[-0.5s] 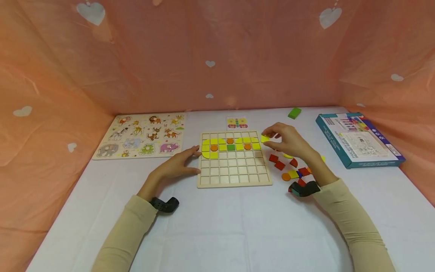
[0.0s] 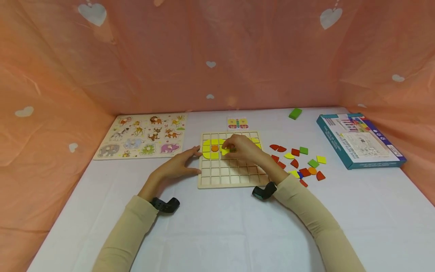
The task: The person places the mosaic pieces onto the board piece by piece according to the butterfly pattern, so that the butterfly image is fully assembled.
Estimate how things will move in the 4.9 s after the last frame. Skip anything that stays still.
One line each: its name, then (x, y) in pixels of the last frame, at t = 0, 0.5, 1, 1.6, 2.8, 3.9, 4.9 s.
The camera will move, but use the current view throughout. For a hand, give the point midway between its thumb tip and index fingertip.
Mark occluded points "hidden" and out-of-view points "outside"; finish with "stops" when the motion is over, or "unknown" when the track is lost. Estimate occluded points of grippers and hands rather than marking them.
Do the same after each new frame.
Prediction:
green square tile: (304, 150) (304, 150) (304, 150) (304, 150) (279, 136) (232, 155) (232, 155)
right hand: (221, 152) (219, 156) (219, 155) (270, 139) (275, 137) (227, 155) (275, 141)

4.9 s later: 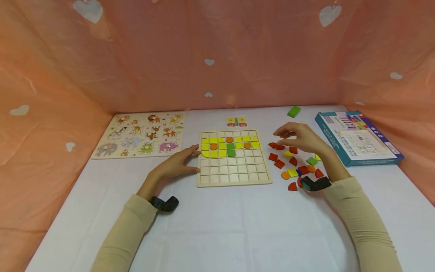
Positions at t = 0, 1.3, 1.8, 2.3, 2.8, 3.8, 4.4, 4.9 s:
yellow square tile: (318, 157) (274, 139) (248, 146) (240, 152) stops
right hand: (273, 139) (270, 139) (243, 147) (235, 153) (236, 153) (270, 143) (287, 169) (287, 169)

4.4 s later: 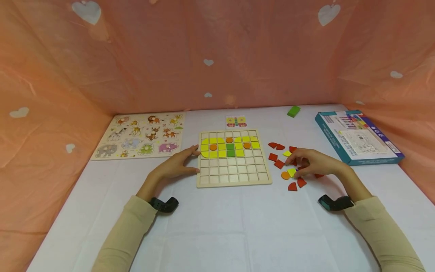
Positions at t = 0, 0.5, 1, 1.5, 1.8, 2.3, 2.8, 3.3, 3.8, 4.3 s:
yellow square tile: (292, 172) (292, 167) (258, 148) (248, 152) stops
yellow quarter-circle tile: (287, 153) (287, 153) (287, 153) (287, 153) (287, 153) (287, 153) (287, 153) (287, 153) (287, 153) (275, 148)
right hand: (287, 169) (286, 169) (255, 150) (243, 153) (243, 153) (246, 151) (275, 143) (285, 154) (282, 154) (270, 149)

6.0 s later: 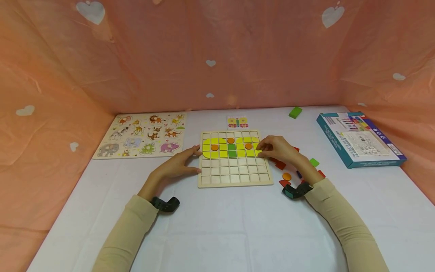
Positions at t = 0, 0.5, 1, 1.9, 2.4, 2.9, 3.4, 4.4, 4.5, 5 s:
red quarter-circle tile: (281, 147) (281, 147) (281, 147) (281, 146) (283, 147) (284, 149) (250, 138) (207, 162) stops
right hand: (256, 153) (257, 151) (285, 135) (279, 146) (278, 148) (280, 150) (249, 140) (203, 162) stops

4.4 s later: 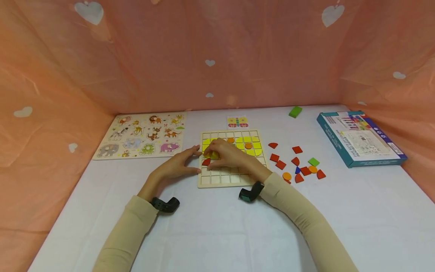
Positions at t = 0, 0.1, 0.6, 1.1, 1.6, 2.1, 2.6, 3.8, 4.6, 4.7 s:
red square tile: (297, 150) (297, 150) (297, 150) (297, 150) (297, 150) (297, 150) (296, 148) (215, 160) stops
right hand: (203, 162) (203, 162) (202, 164) (203, 164) (233, 144) (290, 144) (291, 147) (210, 161) stops

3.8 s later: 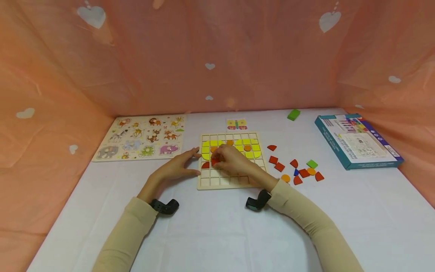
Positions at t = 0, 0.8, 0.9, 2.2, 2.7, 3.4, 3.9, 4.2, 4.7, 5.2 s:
red square tile: (273, 160) (273, 160) (273, 160) (273, 159) (269, 152) (226, 159) (223, 163) stops
right hand: (209, 163) (210, 164) (210, 164) (270, 160) (264, 154) (222, 161) (218, 165) (218, 165) (220, 159) (273, 143)

